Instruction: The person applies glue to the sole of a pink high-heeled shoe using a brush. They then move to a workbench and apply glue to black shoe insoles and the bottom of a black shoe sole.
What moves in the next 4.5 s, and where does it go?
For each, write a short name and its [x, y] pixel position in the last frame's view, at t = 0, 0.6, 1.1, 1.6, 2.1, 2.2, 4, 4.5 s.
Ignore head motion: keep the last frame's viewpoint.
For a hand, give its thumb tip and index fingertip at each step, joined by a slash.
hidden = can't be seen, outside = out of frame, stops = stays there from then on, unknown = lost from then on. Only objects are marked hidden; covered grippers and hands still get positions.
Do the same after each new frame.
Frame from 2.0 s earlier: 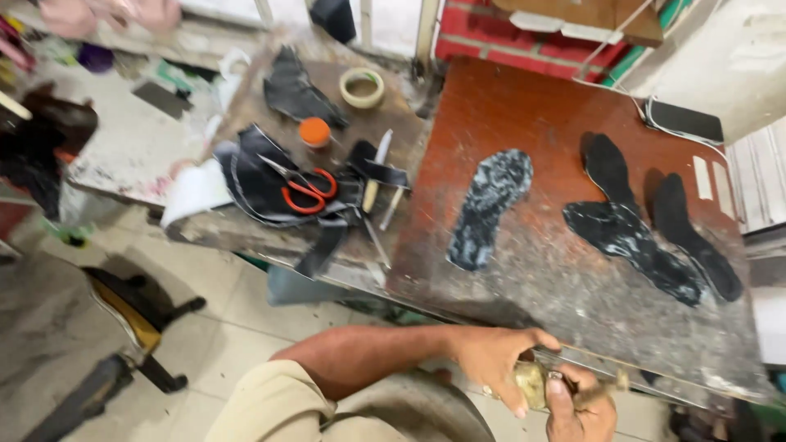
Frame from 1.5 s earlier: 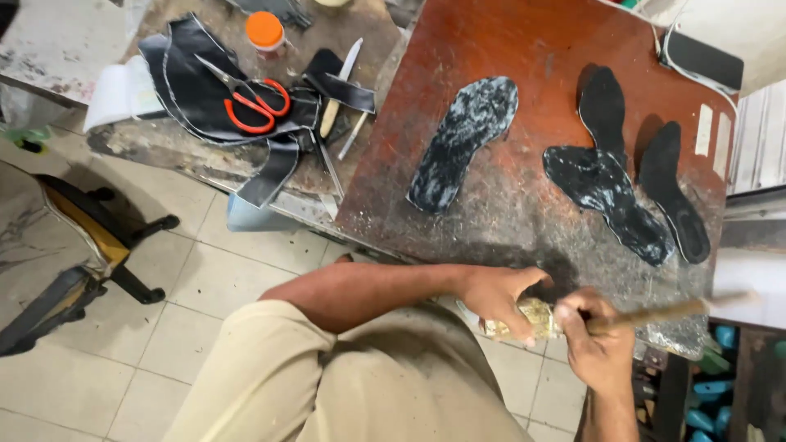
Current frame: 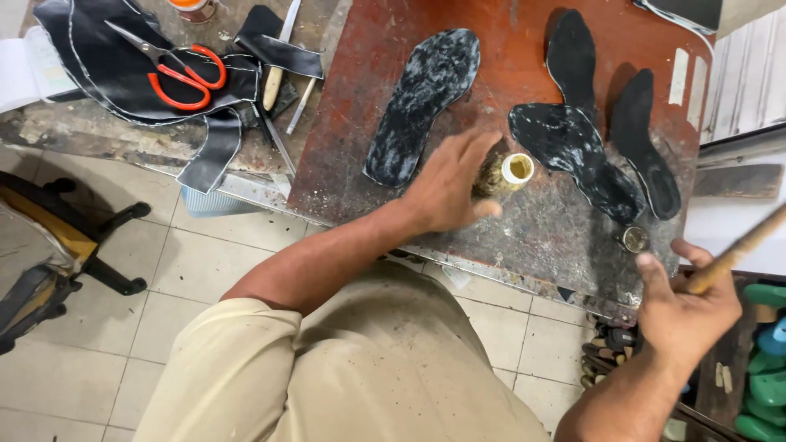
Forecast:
long wooden-handled glue brush: [737, 249] [522, 81] [568, 89] [664, 167] [688, 220] [696, 239] [585, 177] [491, 100]
crusted glue bottle with white neck: [501, 174] [494, 168] [508, 160] [509, 157] [519, 155] [515, 160] [521, 138] [521, 138]
black insole with white smears: [418, 107] [425, 103] [371, 100] [364, 96] stops
left hand: [500, 214]/[495, 133] [397, 88]/[401, 64] [357, 105]/[343, 58] [363, 207]/[356, 145] [508, 180]/[533, 125] [501, 181]/[532, 131] [397, 205]/[405, 176] [338, 214]/[343, 180]
right hand: [648, 253]/[679, 242] [483, 171]/[522, 136] [503, 154]/[537, 139] [601, 150]/[596, 163] [640, 199]/[625, 185] [636, 209]/[628, 196] [571, 187]/[592, 157] [396, 80]/[410, 77]

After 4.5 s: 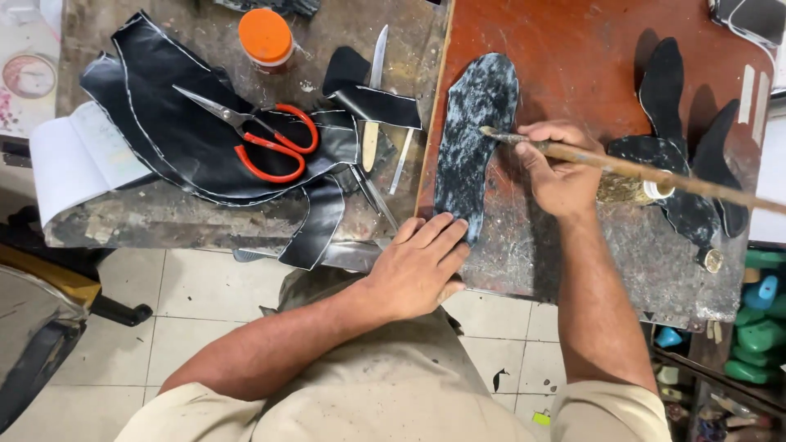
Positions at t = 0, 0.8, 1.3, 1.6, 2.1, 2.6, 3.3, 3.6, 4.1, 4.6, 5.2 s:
long wooden-handled glue brush: [639, 172] [633, 88] [633, 110] [648, 124] [660, 111] [618, 142] [638, 139] [641, 139] [632, 167] [647, 197] [614, 268]
black insole with white smears: [473, 147] [473, 147] [473, 147] [473, 147] [473, 147] [473, 147] [473, 147] [473, 147] [473, 147] [473, 147] [450, 156]
left hand: [468, 286]/[465, 248] [466, 279]/[466, 241] [461, 281]/[464, 242] [461, 281]/[466, 241] [460, 281]/[466, 242] [464, 280]/[466, 244] [462, 284]/[465, 247] [461, 283]/[466, 246] [461, 282]/[466, 245] [450, 242]/[455, 241] [485, 67]/[509, 24]
right hand: [512, 138]/[532, 136] [494, 95]/[510, 92] [510, 122]/[523, 119] [538, 96]/[552, 98] [548, 78]/[559, 86] [479, 116]/[493, 116] [510, 81]/[521, 83] [532, 87]/[543, 88] [514, 120]/[522, 126] [526, 219]/[529, 220] [482, 271]/[489, 268]

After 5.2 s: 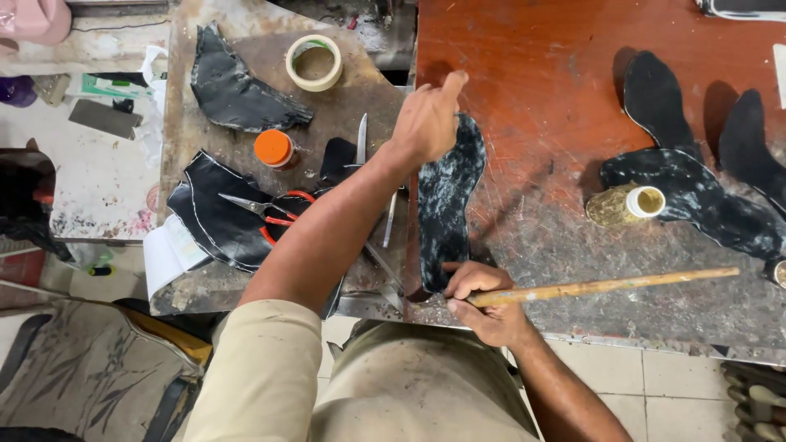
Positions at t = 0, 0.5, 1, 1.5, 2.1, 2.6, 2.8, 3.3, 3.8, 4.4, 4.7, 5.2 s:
long wooden-handled glue brush: [583, 289] [587, 282] [547, 289] [574, 282] [594, 298] outside outside outside outside [621, 223] [545, 132] [528, 110]
black insole with white smears: [447, 200] [449, 223] [442, 236] [449, 219] [447, 200] stops
left hand: [454, 120]/[463, 82] [446, 194]/[455, 184] [411, 259]/[412, 270] [439, 184]/[435, 167] [442, 93]/[443, 64] [538, 199]/[545, 162] [615, 240]/[630, 167] [614, 225]/[617, 160] [612, 225]/[615, 160] [437, 248]/[420, 152] [433, 251]/[410, 143] [431, 254]/[407, 144]
right hand: [448, 304]/[458, 300] [445, 304]/[457, 298] [444, 312]/[457, 307] [445, 313]/[459, 309] [450, 312]/[458, 315] [770, 333]/[737, 299] [782, 238]/[774, 231] [653, 192]/[664, 181] [782, 185]/[784, 188] [532, 228]/[541, 209] [449, 168]/[461, 168] [443, 142]/[449, 149]

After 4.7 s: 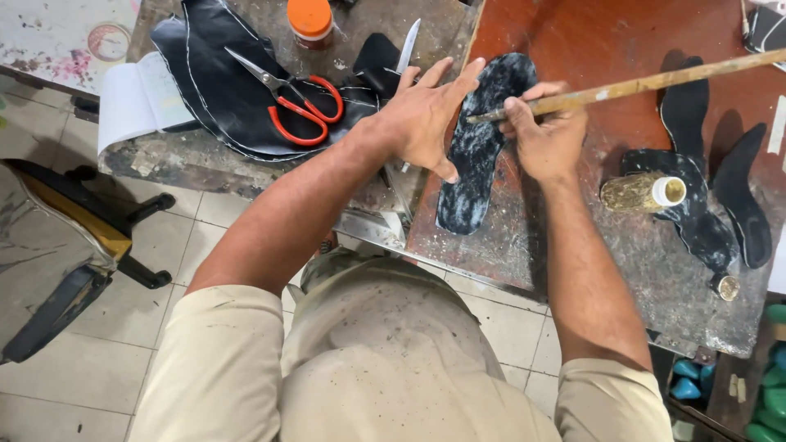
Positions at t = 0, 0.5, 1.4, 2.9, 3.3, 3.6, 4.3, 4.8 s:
long wooden-handled glue brush: [626, 88] [619, 60] [592, 205] [709, 186] outside outside outside outside
left hand: [455, 185]/[477, 59] [453, 188]/[473, 58] [464, 157]/[479, 75] [449, 192]/[478, 77] [451, 187]/[477, 72] [451, 186]/[476, 72] [448, 187]/[474, 79] [449, 188]/[474, 79]
right hand: [507, 101]/[522, 104] [510, 71]/[516, 79] [495, 198]/[500, 197] [642, 130]/[640, 131] [781, 190]/[766, 193] [670, 183]/[684, 178] [681, 182]/[698, 175] [746, 168]/[775, 168]

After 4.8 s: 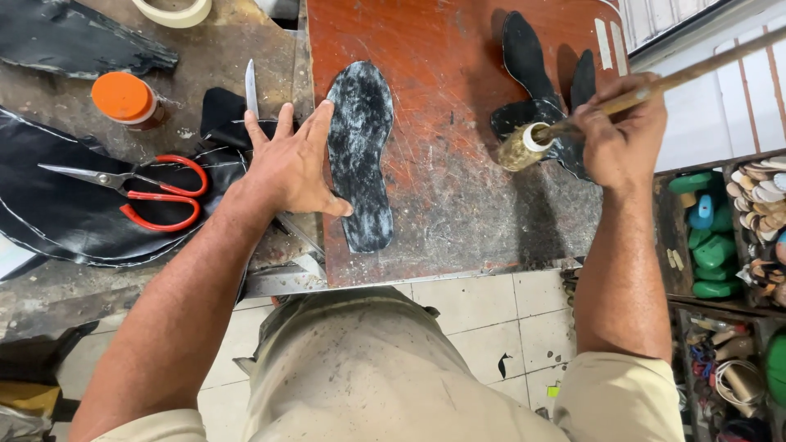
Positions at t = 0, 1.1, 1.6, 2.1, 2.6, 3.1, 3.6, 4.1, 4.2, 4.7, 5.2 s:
long wooden-handled glue brush: [663, 83] [657, 114] [669, 132] [627, 155] [480, 127] [483, 170] [526, 287] [500, 226] [496, 182] [499, 148] [461, 108]
right hand: [583, 102]/[603, 95] [574, 130]/[583, 129] [608, 131]/[638, 118] [646, 150]/[633, 127] [396, 154]/[401, 152] [393, 198]/[396, 199] [421, 258]/[421, 260] [411, 241]/[422, 247] [407, 184]/[413, 179] [408, 137]/[413, 136] [376, 131]/[381, 133]

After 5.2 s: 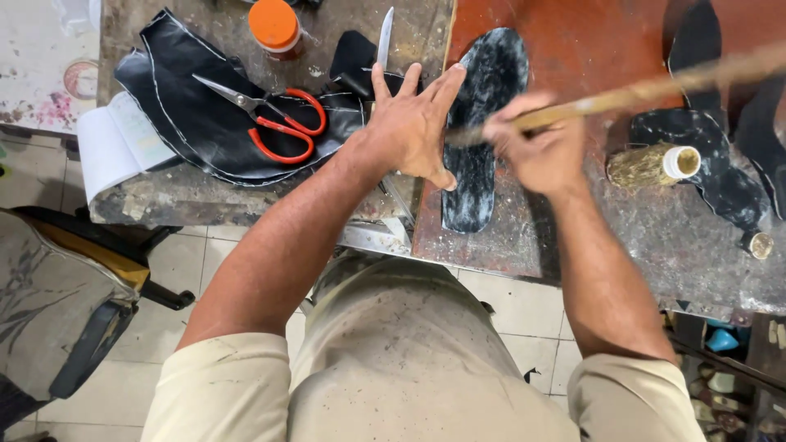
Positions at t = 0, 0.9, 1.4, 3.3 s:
long wooden-handled glue brush: [620, 98] [587, 176] [555, 212] hidden
left hand: [453, 190]/[461, 64] [457, 203]/[470, 71] [460, 48]/[445, 20] [546, 292]/[559, 233]
right hand: [507, 105]/[514, 109] [509, 285]/[510, 279] [489, 290]/[484, 274] unknown

